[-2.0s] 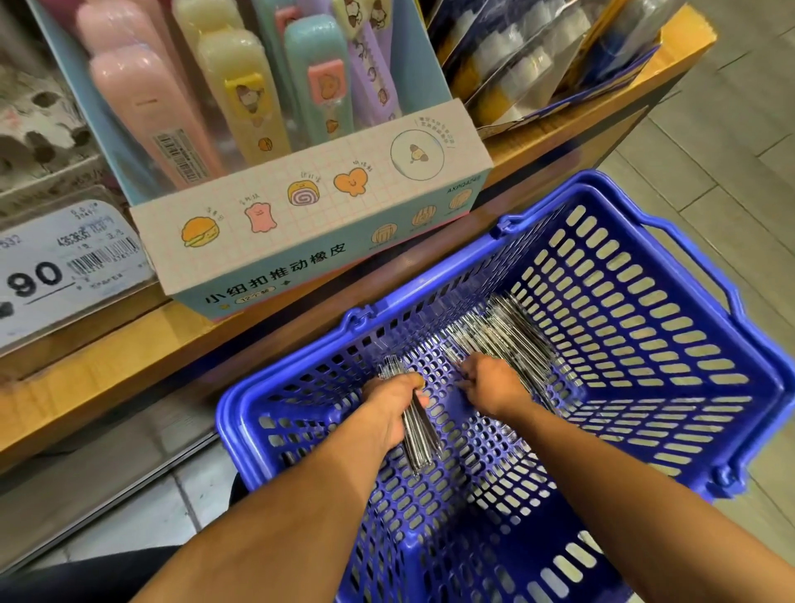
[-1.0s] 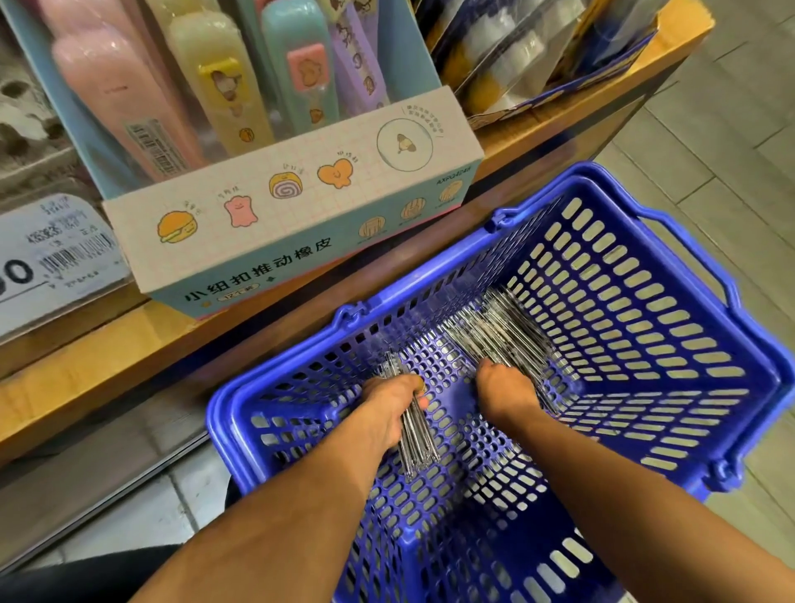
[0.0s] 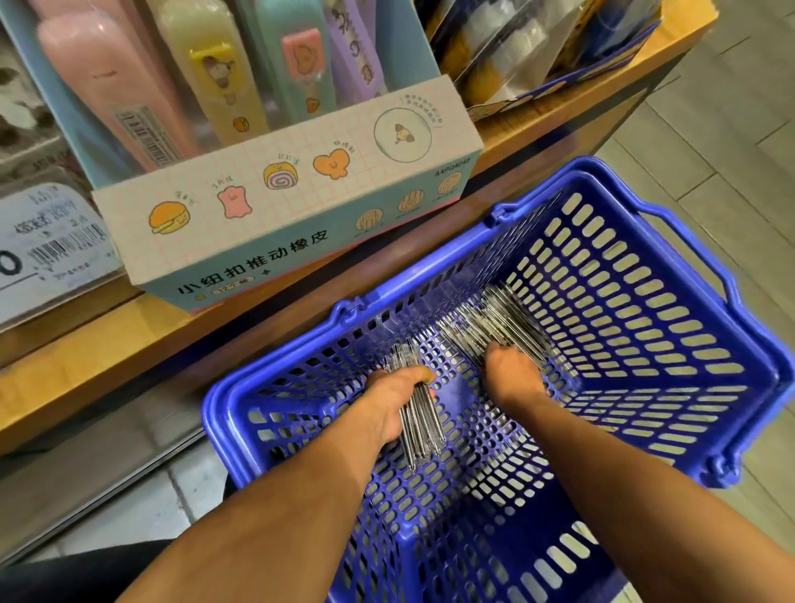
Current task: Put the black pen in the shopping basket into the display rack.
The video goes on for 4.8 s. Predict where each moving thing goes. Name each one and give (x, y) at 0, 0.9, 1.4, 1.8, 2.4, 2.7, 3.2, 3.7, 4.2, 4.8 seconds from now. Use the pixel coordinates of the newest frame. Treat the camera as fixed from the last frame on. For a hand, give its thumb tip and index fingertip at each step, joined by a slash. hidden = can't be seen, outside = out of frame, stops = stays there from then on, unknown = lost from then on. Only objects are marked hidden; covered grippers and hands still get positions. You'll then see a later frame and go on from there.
left hand: (434, 381)/(419, 381) (435, 379)/(415, 377) (427, 380)/(415, 379) (432, 382)/(416, 379) (433, 377)/(422, 380) (432, 372)/(435, 379) (429, 382)/(426, 381) (430, 378)/(432, 384) (436, 383)/(435, 386) (436, 384)/(427, 383)
right hand: (497, 370)/(492, 358) (433, 383)/(434, 384) (443, 387)/(447, 386) (428, 391)/(428, 396) (431, 392)/(431, 389) (425, 392)/(423, 390) (487, 378)/(484, 356) (436, 387)/(436, 384) (439, 391)/(431, 393) (485, 359)/(482, 357)

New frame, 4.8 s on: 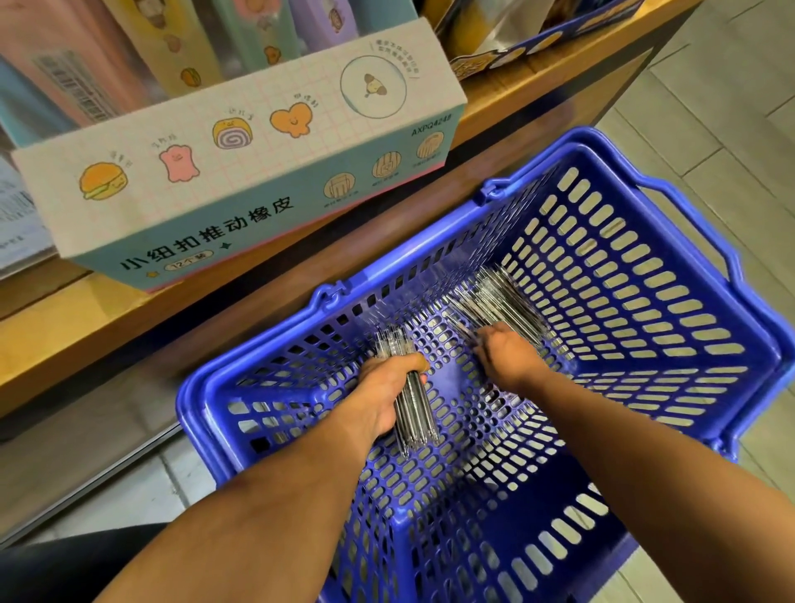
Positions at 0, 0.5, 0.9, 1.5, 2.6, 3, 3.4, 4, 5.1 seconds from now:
right hand: (479, 343)/(477, 341) (496, 328)/(501, 333) (540, 336)/(528, 348) unknown

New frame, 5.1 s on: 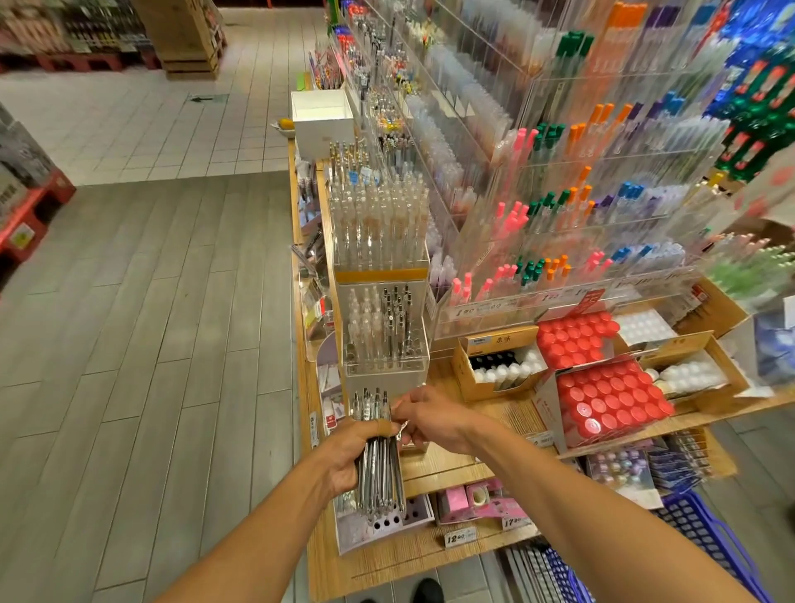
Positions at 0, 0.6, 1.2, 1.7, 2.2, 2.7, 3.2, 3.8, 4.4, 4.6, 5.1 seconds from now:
bunch of black pens: (378, 458) (367, 458) (364, 456) (369, 453) (377, 460) (363, 461) (362, 459) (364, 456) (377, 463) (383, 468) (388, 477)
black pen: (402, 426) (434, 398) (427, 397) (421, 395) hidden hidden hidden hidden hidden hidden hidden
left hand: (406, 440)/(411, 439) (393, 432)/(390, 427) (390, 429)/(388, 426) (398, 428)/(394, 425) (410, 442)/(409, 435) (384, 438)/(378, 430) (384, 438)/(379, 427) (382, 438)/(379, 425) (398, 448)/(402, 439) (406, 457)/(412, 442) (415, 467)/(417, 452)
right hand: (395, 416)/(392, 419) (442, 373)/(444, 376) (432, 386)/(437, 387) (418, 406)/(427, 399) (384, 414)/(389, 421) (437, 386)/(441, 382) (425, 397)/(433, 394) (427, 399)/(431, 399) (411, 405)/(417, 406) (390, 416)/(397, 421) (403, 432)/(408, 423)

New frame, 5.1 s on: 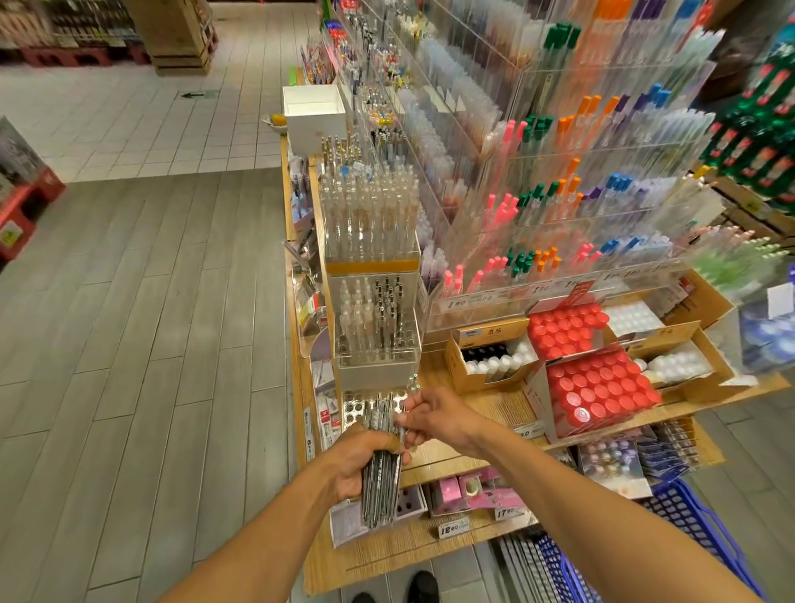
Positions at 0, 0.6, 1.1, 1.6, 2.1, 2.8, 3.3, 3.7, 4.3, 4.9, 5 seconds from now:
bunch of black pens: (380, 466) (359, 461) (359, 456) (372, 445) (355, 441) (356, 439) (361, 436) (360, 431) (353, 438) (358, 436) (363, 436)
black pen: (402, 433) (421, 403) hidden hidden hidden hidden hidden hidden hidden hidden hidden
black pen: hidden hidden hidden (387, 402) (402, 375) (402, 385) hidden hidden hidden hidden hidden
left hand: (407, 455)/(409, 441) (378, 435)/(377, 423) (376, 430)/(381, 428) (394, 425)/(401, 418) (374, 417)/(376, 414) (371, 414)/(376, 415) (384, 414)/(389, 413) (376, 403)/(380, 403) (363, 411)/(371, 413) (380, 413)/(388, 415) (384, 412)/(394, 415)
right hand: (395, 421)/(400, 413) (434, 385)/(432, 378) (415, 411)/(408, 404) (386, 387)/(377, 383) (411, 339)/(427, 337) (394, 372)/(408, 370) (374, 381)/(378, 373) (395, 373)/(389, 369) (413, 380)/(404, 384) (381, 377)/(381, 367) (378, 377)/(378, 369)

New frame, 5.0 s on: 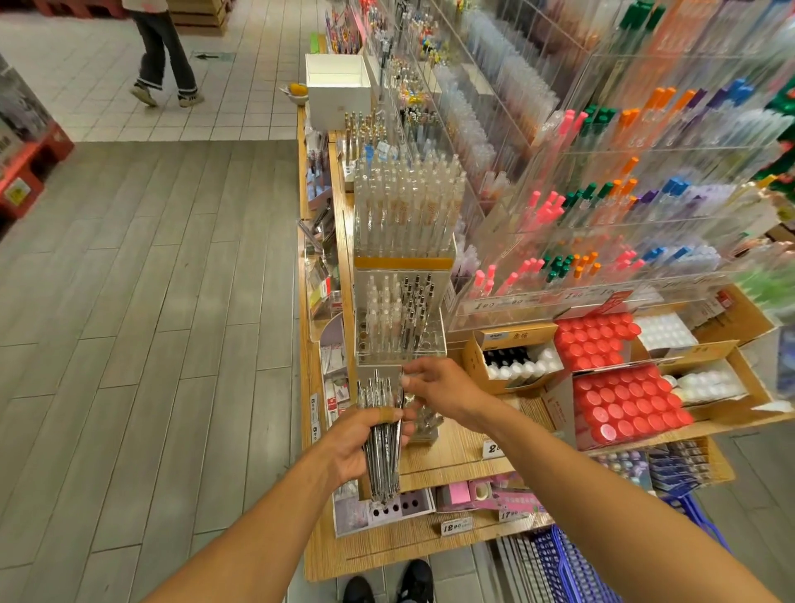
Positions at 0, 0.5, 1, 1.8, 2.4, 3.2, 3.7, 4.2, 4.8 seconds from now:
bunch of black pens: (383, 443) (364, 456) (376, 453) (358, 455) (364, 449) (374, 443) (367, 449) (369, 446) (363, 459)
black pen: (401, 400) (429, 393) (423, 401) hidden hidden hidden hidden hidden hidden
black pen: hidden hidden hidden hidden hidden hidden hidden (385, 406) (415, 381)
left hand: (406, 419)/(416, 422) (375, 424)/(378, 422) (391, 419)/(393, 418) (367, 422)/(371, 421) (378, 421)/(387, 422) (389, 406)/(394, 409) (376, 421)/(381, 419) (392, 415)/(389, 410) (369, 415)/(374, 416)
right hand: (401, 380)/(400, 371) (432, 372)/(438, 369) (426, 404)/(423, 398) (429, 375)/(425, 377) (435, 397)/(427, 394) (423, 354)/(420, 357) (422, 361)/(419, 362) (414, 376)/(405, 373) (425, 350)/(422, 350)

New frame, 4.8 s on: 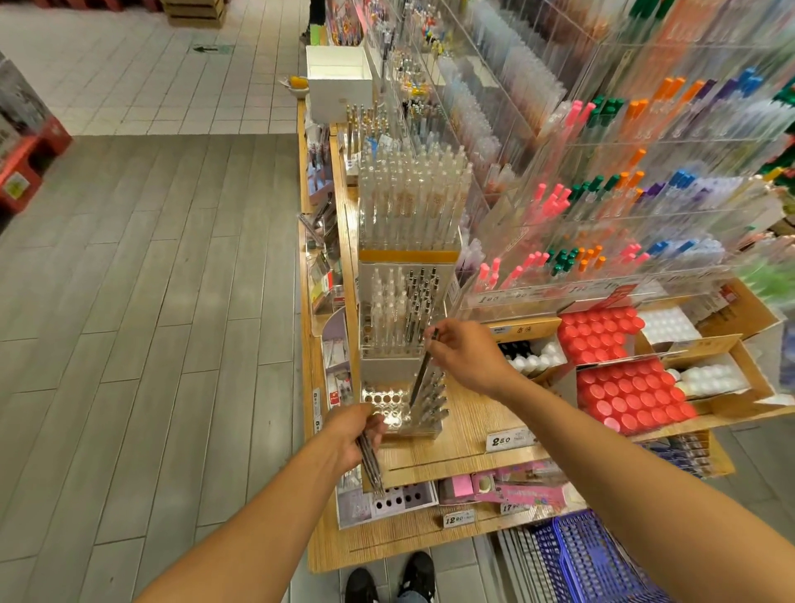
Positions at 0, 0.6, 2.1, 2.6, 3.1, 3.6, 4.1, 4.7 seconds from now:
bunch of black pens: (368, 453) (376, 444) (372, 436) (386, 439) (365, 447) (373, 439) (385, 426) hidden
black pen: (420, 374) (417, 390) hidden hidden hidden hidden hidden hidden
black pen: hidden hidden hidden hidden hidden hidden (398, 402) (412, 375)
left hand: (373, 408)/(378, 410) (382, 421)/(386, 416) (382, 406)/(385, 403) (407, 402)/(410, 399) (357, 407)/(366, 405) (371, 403)/(374, 400) (399, 391)/(404, 391) (373, 379)/(379, 368)
right hand: (429, 344)/(427, 343) (419, 382)/(420, 376) (422, 398)/(415, 387) (401, 381)/(395, 370) (415, 386)/(421, 383) (417, 402)/(424, 401) (399, 372)/(389, 361) (408, 356)/(410, 351)

